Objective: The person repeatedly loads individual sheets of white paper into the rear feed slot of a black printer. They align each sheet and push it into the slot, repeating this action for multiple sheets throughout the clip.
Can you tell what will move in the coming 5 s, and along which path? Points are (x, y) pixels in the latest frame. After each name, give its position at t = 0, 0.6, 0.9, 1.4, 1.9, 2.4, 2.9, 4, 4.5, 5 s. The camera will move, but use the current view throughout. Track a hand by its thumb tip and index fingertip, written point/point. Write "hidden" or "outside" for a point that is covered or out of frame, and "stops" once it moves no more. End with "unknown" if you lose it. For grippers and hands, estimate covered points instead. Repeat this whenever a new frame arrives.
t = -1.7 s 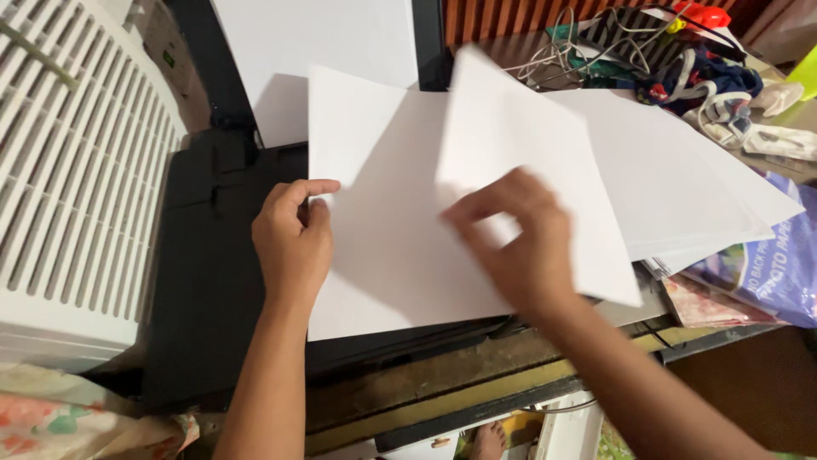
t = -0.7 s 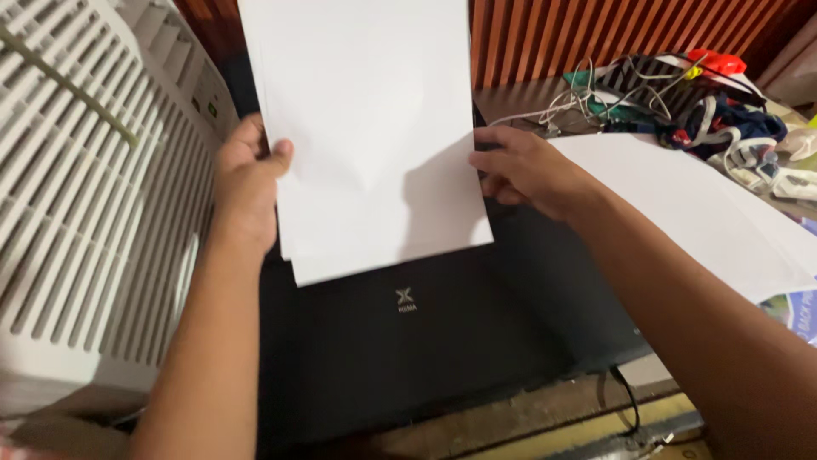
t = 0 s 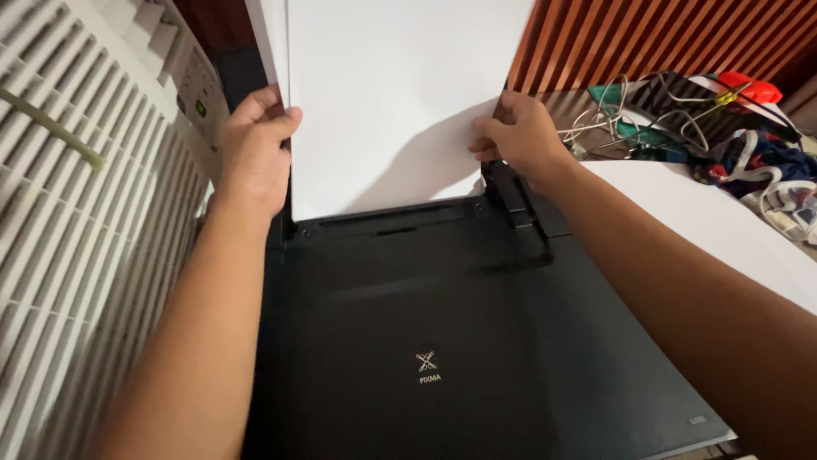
white paper sheet: (398, 89) (370, 114) (370, 114) (370, 114) (370, 114) (370, 114) (370, 114) hidden hidden hidden
white paper sheet: (715, 224) (715, 224) (715, 224) (715, 224) (715, 224) (719, 257) (585, 252) (420, 105) (374, 93) (379, 93)
left hand: (296, 108)/(292, 89) (271, 164)/(252, 156) (325, 212)/(282, 191) (317, 219)/(282, 189) (302, 206)/(268, 178) (479, 256)/(492, 240) (450, 278)/(479, 259) (344, 167)/(349, 153) (305, 140)/(291, 136) (306, 141)/(291, 140)
right hand: (478, 119)/(479, 120) (478, 156)/(505, 126) (444, 202)/(483, 163) (507, 187)/(525, 159) (653, 340)/(687, 266) (695, 294)/(698, 265) (623, 344)/(625, 288) (536, 206)/(536, 205) (479, 169)/(486, 165) (479, 175)/(488, 172)

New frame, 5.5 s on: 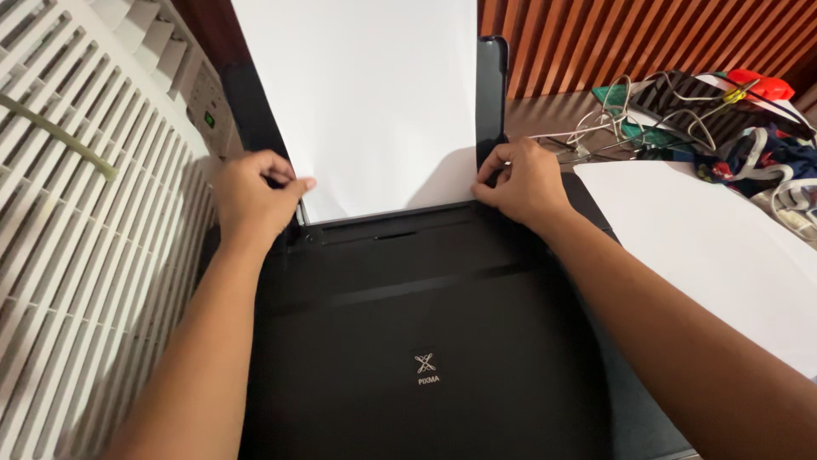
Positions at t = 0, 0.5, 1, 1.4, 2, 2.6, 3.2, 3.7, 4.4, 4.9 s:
white paper sheet: (368, 100) (377, 99) (384, 136) stops
white paper sheet: (709, 249) (709, 249) (709, 249) (709, 249) (709, 249) (730, 248) (744, 277) (744, 277) (744, 277) (743, 270)
left hand: (313, 183)/(291, 182) (323, 211)/(283, 164) (359, 212)/(320, 168) (491, 250)/(477, 220) (588, 307)/(592, 281) (585, 316)/(594, 295) (589, 309)/(598, 297) (581, 320)/(598, 307) (585, 329)/(607, 325) (587, 330)/(607, 327)
right hand: (478, 189)/(486, 182) (484, 208)/(486, 188) (638, 282)/(682, 225) (664, 339)/(681, 269) (666, 341)/(692, 275) (747, 298)/(749, 293) (672, 353)/(684, 289) (672, 359)/(669, 303) (663, 343)/(668, 300) (697, 303)/(709, 311)

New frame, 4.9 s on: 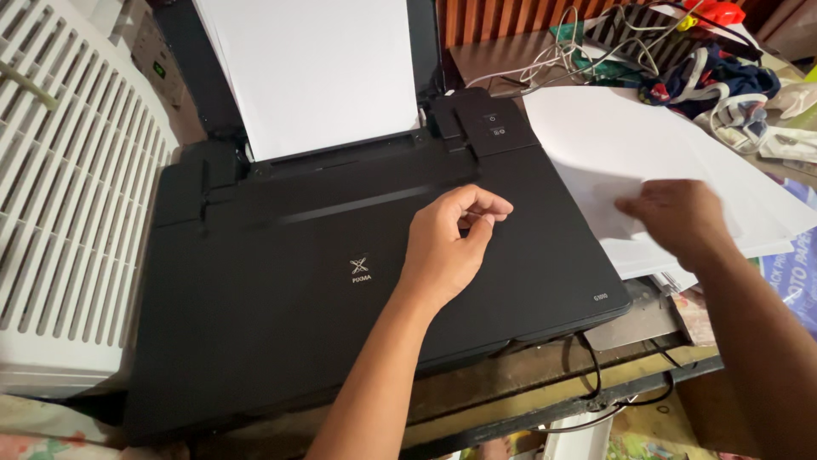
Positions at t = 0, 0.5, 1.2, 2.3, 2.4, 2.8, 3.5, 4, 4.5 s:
white paper sheet: (651, 166) (615, 123) (346, 45) (298, 37) (298, 39) (301, 45) (297, 51) (298, 48) (300, 43)
left hand: (488, 215)/(505, 210) (473, 166)/(495, 177) (292, 103)/(298, 77) (257, 127)/(223, 90) (257, 137)/(223, 101) (243, 128)/(221, 91) (241, 138)/(226, 114) (230, 127)/(231, 121) (258, 143)/(240, 130)
right hand: (618, 205)/(632, 213) (599, 146)/(609, 139) (443, 139)/(470, 89) (407, 114)/(419, 106) (408, 116)/(421, 110) (410, 114)/(415, 107) (409, 109)/(413, 102) (411, 108)/(415, 90) (408, 107)/(408, 92)

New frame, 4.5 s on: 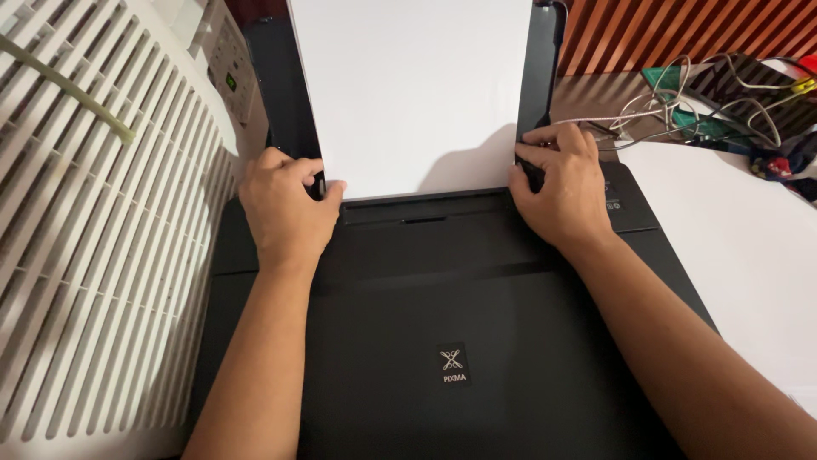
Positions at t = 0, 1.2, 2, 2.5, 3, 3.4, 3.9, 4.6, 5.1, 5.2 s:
white paper sheet: (415, 89) (427, 133) stops
left hand: (338, 185)/(321, 169) (513, 241)/(505, 205) (548, 290)/(533, 254) (547, 291)/(532, 258) stops
right hand: (515, 168)/(517, 150) (695, 351)/(740, 274) (683, 319)/(721, 268) (685, 321)/(715, 265) (693, 311)/(709, 268) (691, 350)/(709, 279) (723, 306)/(694, 286) (716, 328)/(689, 292) (696, 319)/(674, 299) (696, 318)/(676, 299)

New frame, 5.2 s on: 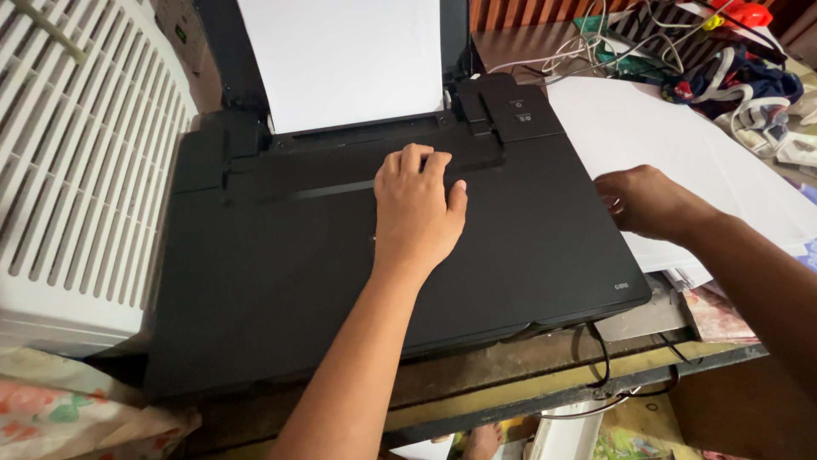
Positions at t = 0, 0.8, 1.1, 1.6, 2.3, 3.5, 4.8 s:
white paper sheet: (673, 164) (673, 164) (673, 164) (673, 164) (650, 143) (533, 155) (522, 145)
left hand: (461, 185)/(446, 158) (459, 185)/(445, 160) (460, 185)/(445, 160) (460, 185)/(446, 160) (458, 185)/(444, 160) (420, 169)/(416, 150) (404, 152)/(399, 138)
right hand: (603, 216)/(587, 202) (609, 217)/(585, 202) (602, 220)/(595, 206) (608, 225)/(593, 202) (635, 136)/(640, 125) (424, 192)/(434, 158) (433, 195)/(431, 174)

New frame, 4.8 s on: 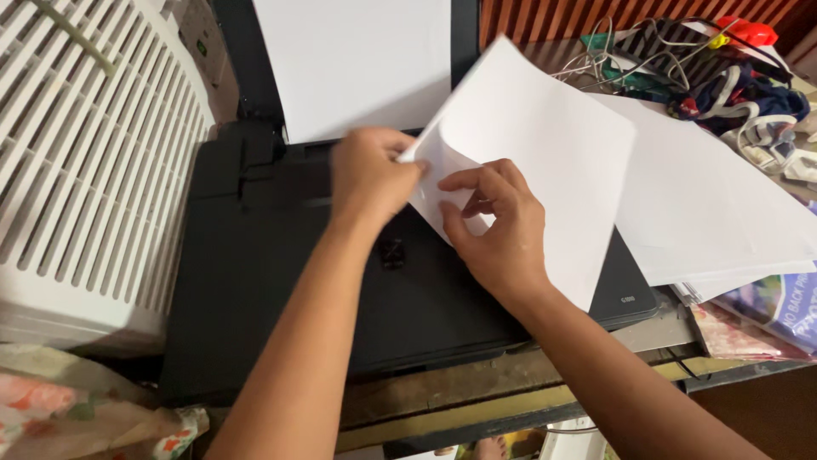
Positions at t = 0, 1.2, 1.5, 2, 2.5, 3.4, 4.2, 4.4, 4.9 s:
white paper sheet: (536, 160) outside (353, 20) (357, 17) (361, 35) (350, 25) stops
white paper sheet: hidden (515, 191) (515, 191) (515, 191) (515, 191) (515, 191) (539, 194) (549, 186) (537, 173)
left hand: (420, 163)/(415, 149) (278, 63)/(276, 56) (277, 62)/(277, 61) (285, 52)/(281, 57) (293, 106)/(285, 99) (317, 99)/(272, 72) (457, 168)/(432, 156) (460, 181)/(446, 150) (438, 184)/(429, 172)
right hand: (449, 206)/(448, 185) (451, 50)/(470, 36) (443, 58)/(464, 25) (444, 21)/(452, 26) (449, 51)/(456, 51) (422, 108)/(460, 86) (618, 154)/(639, 169) (646, 149)/(682, 133) (654, 122)/(672, 117)

